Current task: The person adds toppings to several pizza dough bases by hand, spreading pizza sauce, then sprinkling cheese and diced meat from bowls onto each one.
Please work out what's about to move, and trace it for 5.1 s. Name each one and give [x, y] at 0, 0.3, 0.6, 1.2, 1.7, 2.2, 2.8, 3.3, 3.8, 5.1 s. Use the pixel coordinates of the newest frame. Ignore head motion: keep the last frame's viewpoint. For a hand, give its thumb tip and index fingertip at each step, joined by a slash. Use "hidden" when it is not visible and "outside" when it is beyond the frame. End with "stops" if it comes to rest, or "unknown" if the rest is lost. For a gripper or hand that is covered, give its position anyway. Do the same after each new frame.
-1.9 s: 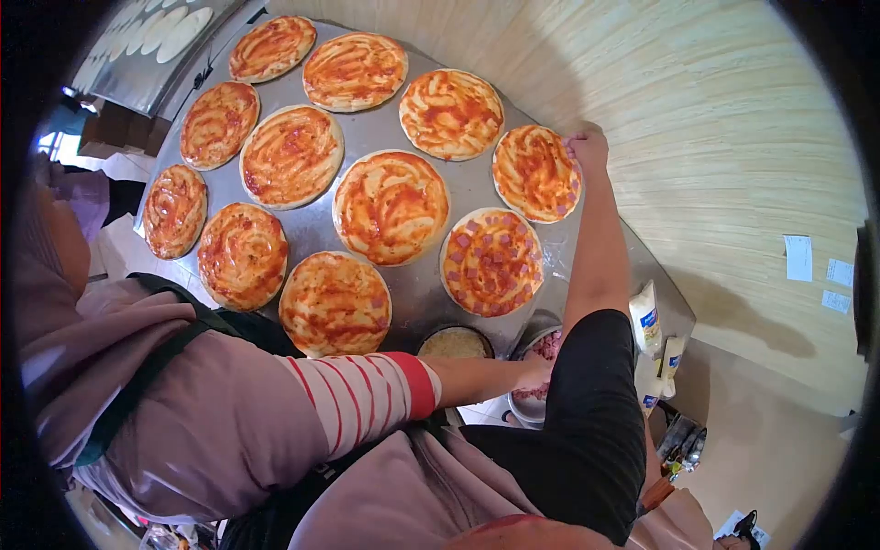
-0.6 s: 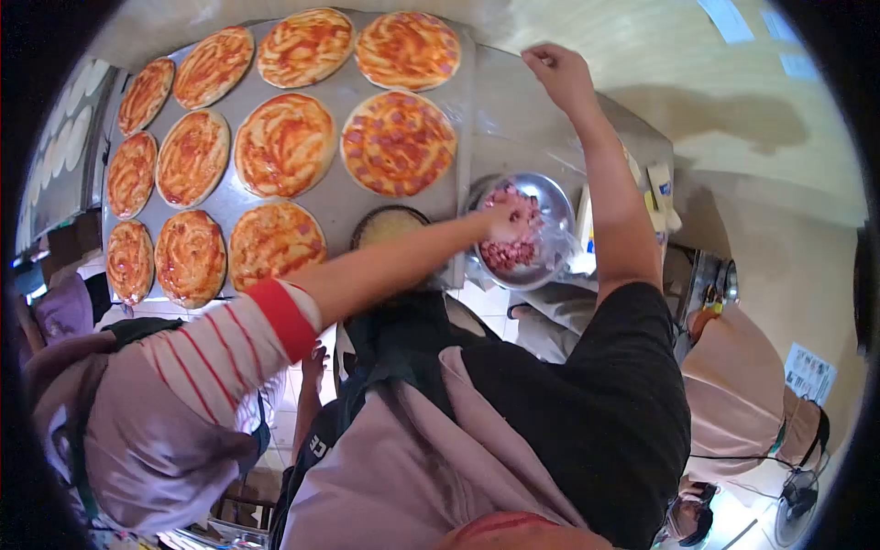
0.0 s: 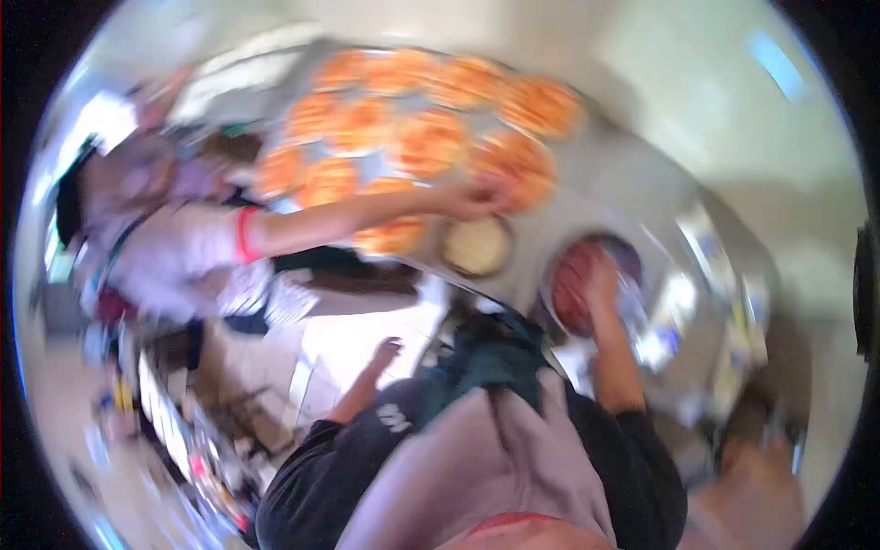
handful of diced pink meat: hidden [595, 285] [602, 279] [607, 224] [550, 111] [539, 94] [525, 82] [519, 82] [523, 83] [504, 97]
left hand: [397, 349]/[402, 337] [408, 369]/[402, 366] [414, 387]/[408, 380] [409, 363]/[405, 359] [382, 364]/[383, 362] [371, 317]/[372, 314] [365, 307]/[367, 305] stops
right hand: [590, 264]/[590, 255] [592, 283]/[595, 275] [609, 271]/[604, 270] [615, 215]/[605, 211] [554, 100]/[548, 96] [534, 82]/[533, 81] [522, 79]/[521, 81] [518, 78]/[515, 78] [521, 77]/[515, 76] [500, 97]/[502, 96]

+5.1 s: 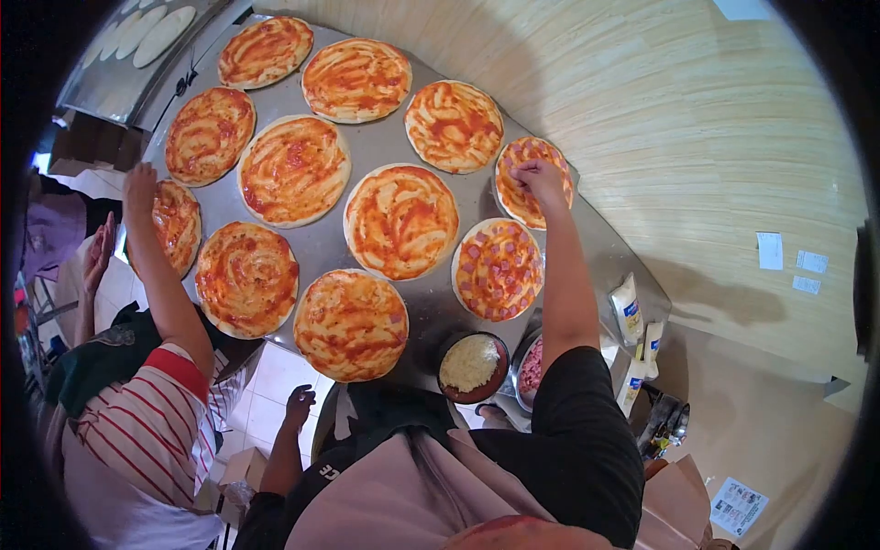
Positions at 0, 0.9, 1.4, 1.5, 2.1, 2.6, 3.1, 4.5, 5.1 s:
handful of diced pink meat: [521, 173] [548, 221] [553, 235] [555, 239] [555, 229] [553, 195] [520, 185] [529, 204] [543, 213]
left hand: [313, 395]/[311, 388] [317, 387]/[314, 381] [309, 390]/[306, 384] [306, 390]/[303, 384] [304, 409]/[300, 403] [318, 421]/[316, 413] [326, 428]/[323, 421] stops
right hand: [516, 172]/[518, 170] [552, 215]/[547, 206] [561, 235]/[557, 224] [561, 238]/[557, 227] [553, 227]/[552, 221] [551, 188]/[550, 185] [518, 189]/[518, 188] [524, 201]/[526, 202] [538, 213]/[538, 210]

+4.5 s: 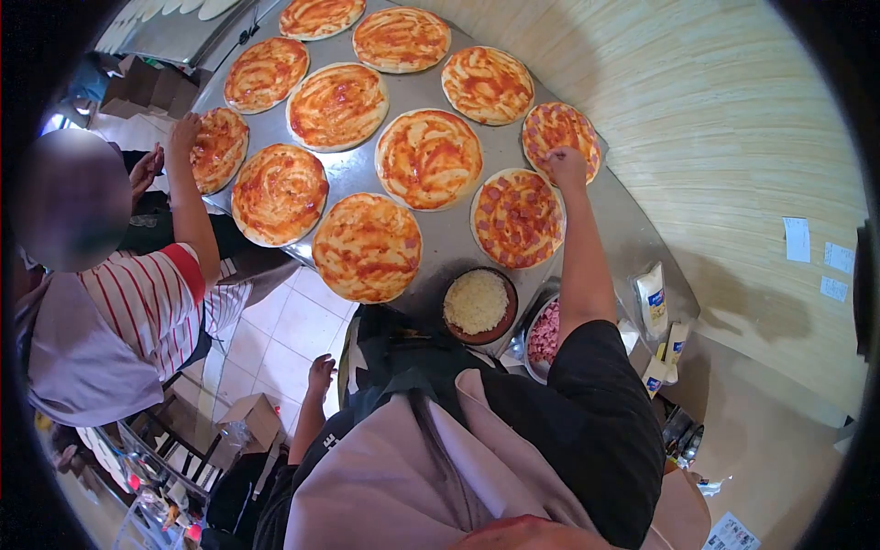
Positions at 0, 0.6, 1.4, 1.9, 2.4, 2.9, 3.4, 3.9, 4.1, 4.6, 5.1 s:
handful of diced pink meat: [554, 157] [568, 168] [571, 173] [592, 185] [583, 181] [595, 185] [579, 179] [580, 163] [593, 163] [597, 170] [589, 158]
right hand: [549, 153]/[552, 155] [563, 167]/[564, 166] [566, 173]/[570, 171] [589, 182]/[587, 178] [580, 178]/[578, 175] [597, 177]/[595, 172] [574, 178]/[576, 175] [579, 163]/[581, 161] [592, 161]/[590, 158] [595, 163]/[593, 158] [589, 158]/[588, 158]

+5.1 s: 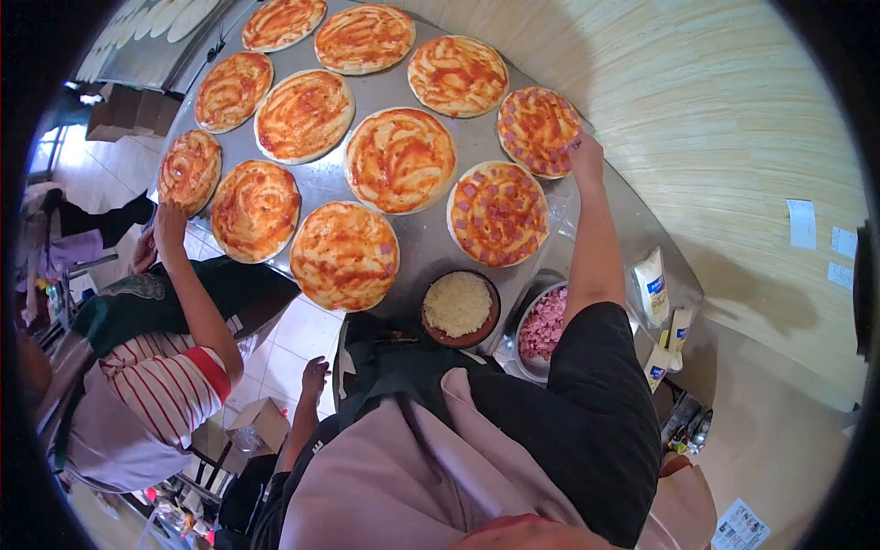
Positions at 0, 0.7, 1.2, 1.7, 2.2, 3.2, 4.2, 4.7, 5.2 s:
handful of diced pink meat: [573, 143] [578, 127] [574, 116] hidden hidden hidden hidden hidden hidden
handful of diced pink meat: hidden hidden hidden hidden [566, 327] [603, 189] [571, 114] [549, 103] [543, 103]
left hand: [326, 365]/[324, 357] [326, 365]/[324, 358] [327, 365]/[325, 358] [323, 350]/[324, 343] [319, 335]/[318, 327] [321, 364]/[318, 355] [330, 372]/[326, 364] stops
right hand: [573, 144]/[572, 143] [578, 127]/[577, 124] [574, 118]/[574, 115] [592, 286]/[592, 286] [558, 333]/[568, 328] [611, 183]/[607, 176] [567, 107]/[567, 101] [546, 104]/[547, 104] [540, 103]/[539, 103]

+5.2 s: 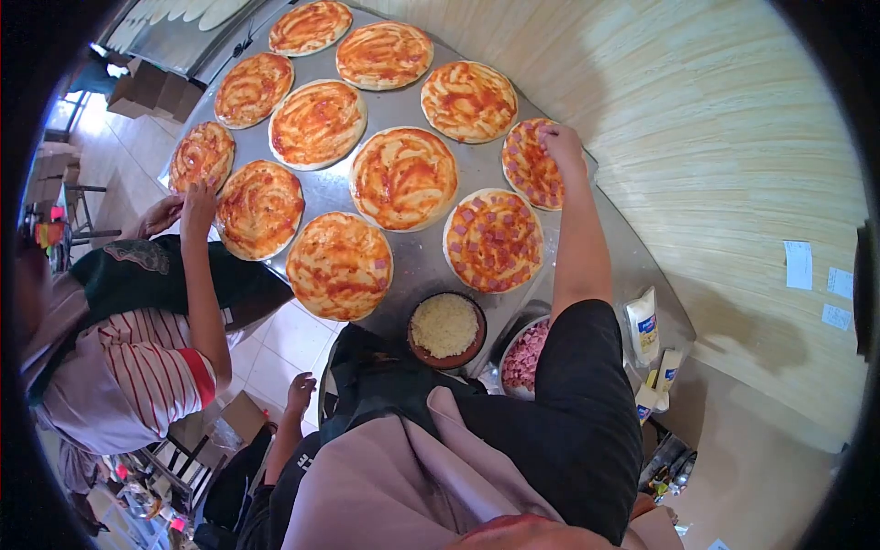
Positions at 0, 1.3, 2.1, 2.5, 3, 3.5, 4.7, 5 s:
handful of diced pink meat: [546, 133] [540, 150] [547, 165] [555, 170] [556, 178] [570, 166] hidden hidden
left hand: [313, 380]/[311, 374] [312, 380]/[309, 373] [313, 377]/[310, 370] [311, 379]/[308, 372] [311, 377]/[308, 370] [313, 380]/[310, 373] [303, 345]/[305, 338] [292, 333]/[294, 328]
right hand: [543, 134]/[542, 133] [535, 154]/[537, 149] [538, 166]/[538, 164] [551, 167]/[553, 164] [554, 180]/[557, 177] [566, 172]/[566, 165] [531, 369]/[542, 362] [531, 363]/[544, 357]

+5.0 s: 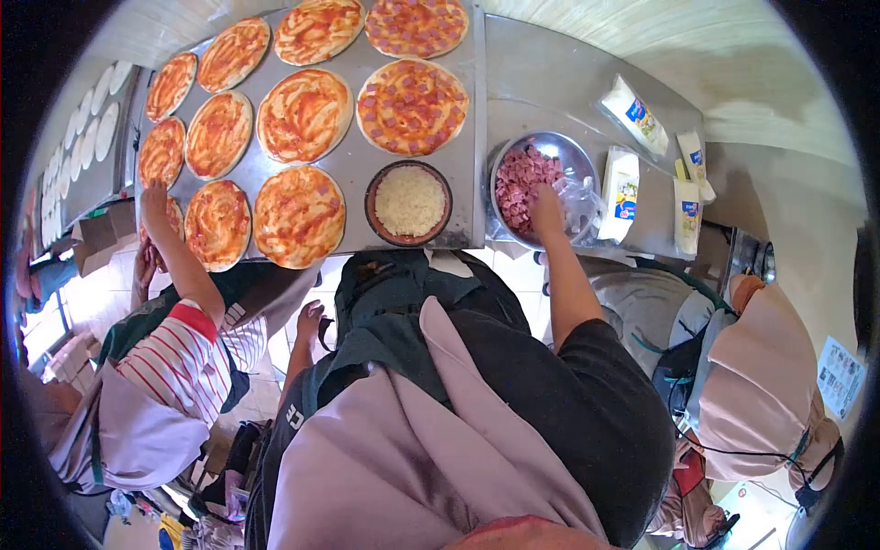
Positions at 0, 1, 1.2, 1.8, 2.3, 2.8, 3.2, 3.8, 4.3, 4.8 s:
handful of diced pink meat: [538, 192] [489, 64] [451, 26] [431, 4] outside [437, 6] [446, 12] [423, 13] [416, 10] [407, 6]
left hand: [314, 306]/[316, 302] [326, 324]/[324, 319] [326, 326]/[324, 321] [336, 334]/[334, 331] [338, 333]/[335, 329] [335, 327]/[332, 322] [335, 329]/[332, 324] [333, 328]/[331, 324] [338, 334]/[335, 331] [340, 334]/[336, 330]
right hand: [532, 198]/[540, 186] [491, 52]/[481, 51] [442, 17]/[439, 17] [418, 0]/outside outside [430, 7]/[430, 7] [435, 4]/[434, 5] [417, 15]/[415, 16] [417, 16]/[419, 14] [405, 11]/[408, 11]

